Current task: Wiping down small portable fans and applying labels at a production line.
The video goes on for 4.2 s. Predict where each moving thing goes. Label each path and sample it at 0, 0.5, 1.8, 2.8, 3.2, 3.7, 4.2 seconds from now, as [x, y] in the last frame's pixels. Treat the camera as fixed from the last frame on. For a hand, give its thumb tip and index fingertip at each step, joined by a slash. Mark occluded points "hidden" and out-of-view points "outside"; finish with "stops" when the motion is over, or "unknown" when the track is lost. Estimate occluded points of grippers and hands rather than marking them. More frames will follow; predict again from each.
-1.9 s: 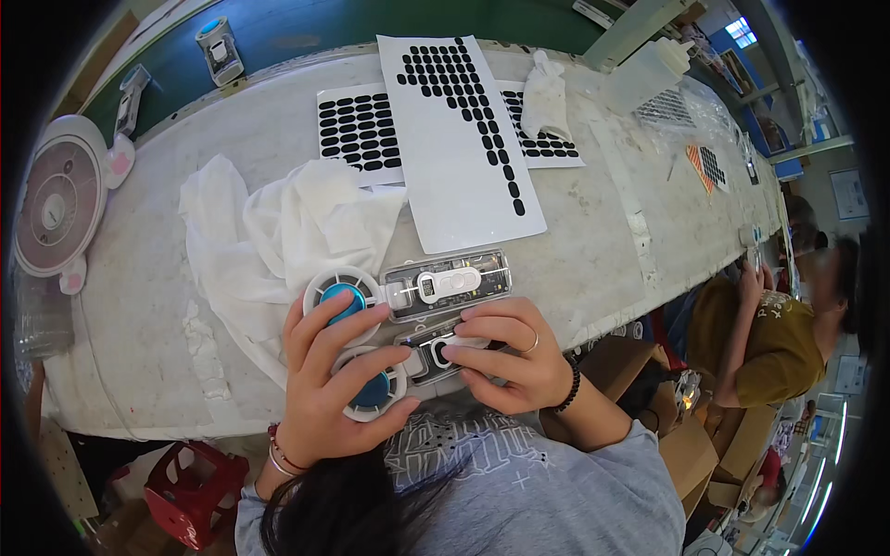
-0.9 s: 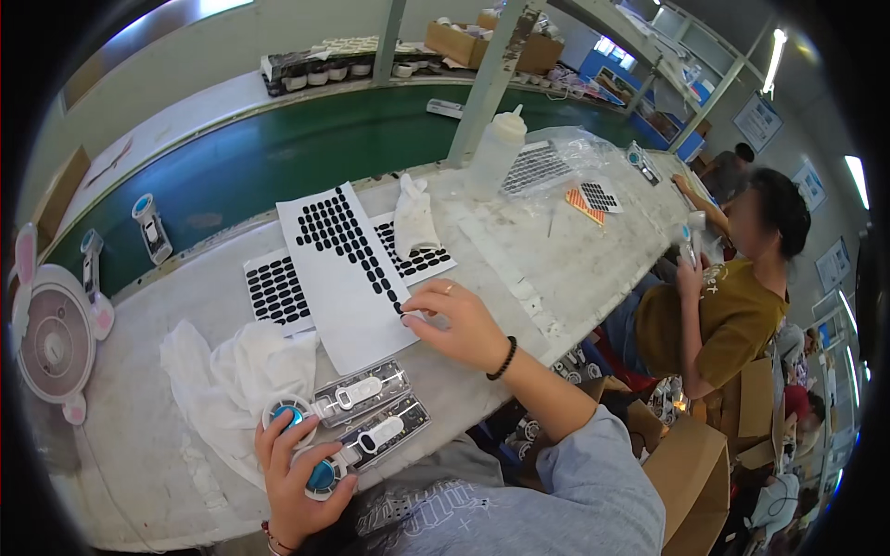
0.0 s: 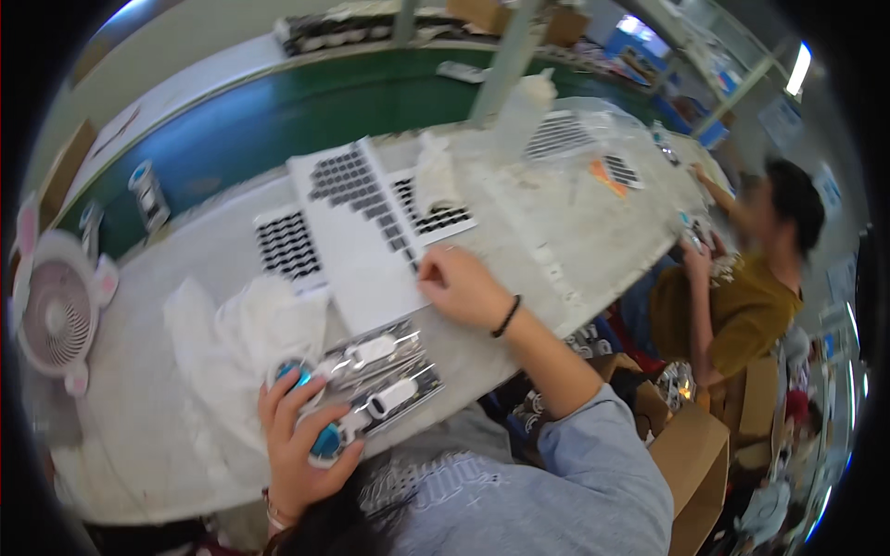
black oval sticker: [409, 284] [406, 293] [354, 361] [354, 360] [352, 357] [352, 357] hidden
left hand: [351, 445]/[339, 413] [361, 443]/[347, 415] [365, 444]/[349, 414] [364, 442]/[348, 414] [362, 441]/[348, 413] [360, 439]/[346, 411] [277, 452]/[252, 417]
right hand: [423, 282]/[428, 274] [415, 300]/[415, 287] [375, 353]/[358, 348] [384, 360]/[359, 349] [386, 370]/[359, 358] [381, 382]/[358, 349] [386, 376]/[360, 351]

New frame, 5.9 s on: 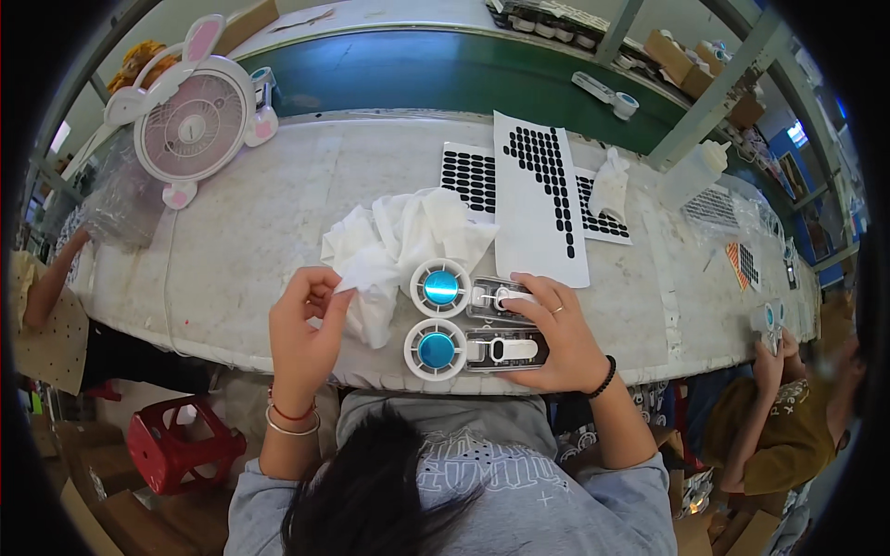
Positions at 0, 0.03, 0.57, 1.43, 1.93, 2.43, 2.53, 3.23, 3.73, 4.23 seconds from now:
white handheld fan with blue center: [476, 295] [476, 295] [470, 263] [481, 301] [474, 311] [464, 304] [462, 306] [446, 302] [441, 307] [385, 294]
white handheld fan with blue center: [473, 349] [473, 349] [477, 336] [555, 353] [544, 327] [556, 313] [554, 316] [540, 316] [514, 323] [507, 280]
left hand: [346, 289]/[339, 285] [348, 289]/[342, 283] [357, 310]/[344, 278] [472, 341]/[482, 294] [459, 338]/[483, 304] [476, 350]/[451, 287] [473, 349]/[450, 288] [427, 294]/[447, 277] [406, 294]/[436, 274] [345, 283]/[383, 255]
right hand: [511, 366]/[508, 300] [511, 365]/[507, 300] [491, 368]/[488, 309] [533, 404]/[496, 307] [524, 361]/[518, 297] [560, 324]/[532, 291] [556, 330]/[537, 291] [565, 305]/[512, 297] [536, 303]/[508, 298] [481, 263]/[490, 240]

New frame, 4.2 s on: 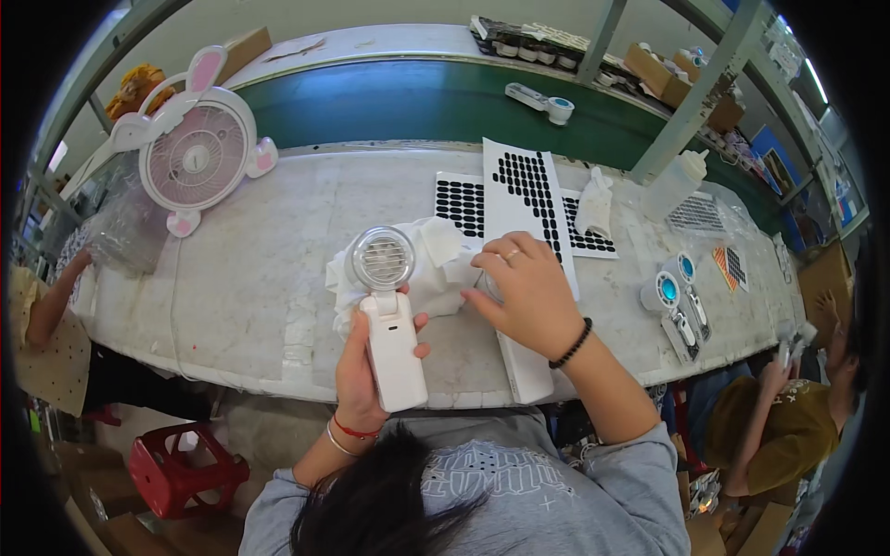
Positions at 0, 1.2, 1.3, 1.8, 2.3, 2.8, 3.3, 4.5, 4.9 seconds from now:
white handheld fan with blue center: [389, 317] [376, 315] [377, 314] [393, 326] [417, 333] [425, 331] [440, 288] [372, 95] [336, 99]
white handheld fan with blue center: [524, 359] [524, 359] [524, 359] [511, 324] [508, 315] [547, 325] [565, 297] [440, 86] [412, 98]
white handheld fan with blue center: [540, 103] [540, 103] [540, 103] [540, 103] [540, 103] [540, 103] [540, 103] [540, 103] [479, 90]
large white wiping cloth: [428, 267] [416, 274] [420, 269] [394, 276] stops
left hand: [352, 308]/[386, 281] [360, 314]/[390, 292] [357, 314]/[387, 293] [368, 328]/[393, 304] [395, 349]/[397, 314] [407, 343]/[398, 313] [385, 284]/[426, 257] [375, 124]/[359, 102] [369, 157]/[365, 131]
right hand: [477, 285]/[484, 263] [425, 350]/[416, 336] [434, 336]/[425, 320] [501, 348]/[519, 295] [498, 351]/[494, 313] [530, 338]/[535, 303] [581, 286]/[552, 251] [436, 105]/[434, 110] [486, 110]/[512, 94]

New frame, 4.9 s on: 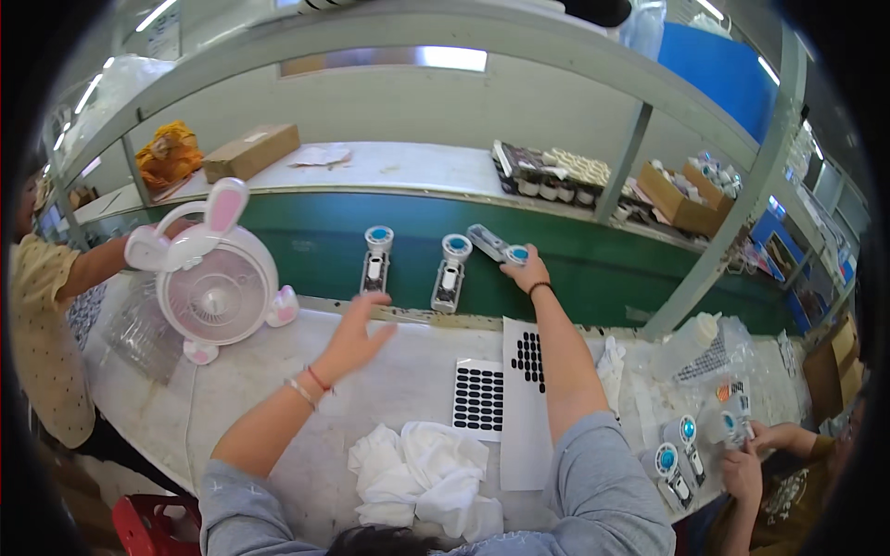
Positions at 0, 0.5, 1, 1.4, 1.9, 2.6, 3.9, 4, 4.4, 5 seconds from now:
white handheld fan with blue center: [498, 247] [545, 330] [495, 555] [465, 522] [465, 501] stops
black oval sticker: hidden hidden hidden hidden [563, 435] [564, 437] [467, 514] stops
left hand: [388, 328]/[385, 299] [387, 501]/[404, 478] outside/[504, 534] [469, 522]/[470, 486] [481, 525]/[461, 482] [479, 530]/[460, 483] stops
right hand: [503, 266]/[528, 246] [595, 300]/[548, 298] [530, 541]/[516, 484] [573, 438]/[572, 431] [563, 443]/[568, 434] [563, 440]/[571, 434] [476, 520]/[476, 509] stops

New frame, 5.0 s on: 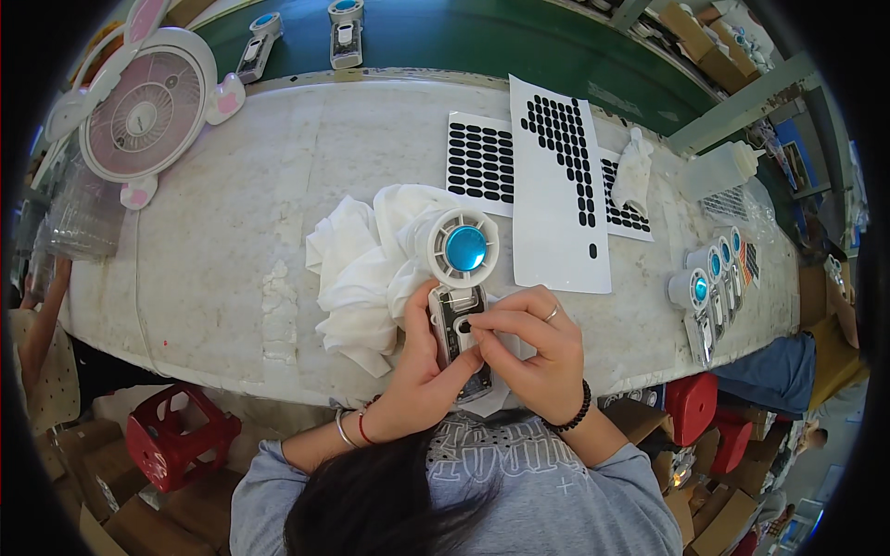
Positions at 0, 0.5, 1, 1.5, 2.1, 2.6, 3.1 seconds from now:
white handheld fan with blue center: [460, 299] [459, 299] [460, 307] [466, 308] [569, 321] [548, 343] [576, 286]
black oval sticker: [464, 327] [463, 326] [462, 333] [467, 338] hidden hidden [577, 330]
left hand: [482, 350]/[451, 278] [478, 348]/[449, 278] [473, 356]/[450, 281] [476, 364]/[458, 286] [514, 382]/[514, 304] [499, 363]/[485, 271] [530, 390]/[523, 303]
right hand: [484, 331]/[477, 316] [491, 339]/[474, 318] [479, 343]/[481, 284] [467, 345]/[470, 280] [567, 383]/[510, 305] [595, 341]/[503, 342] [534, 339]/[584, 262]

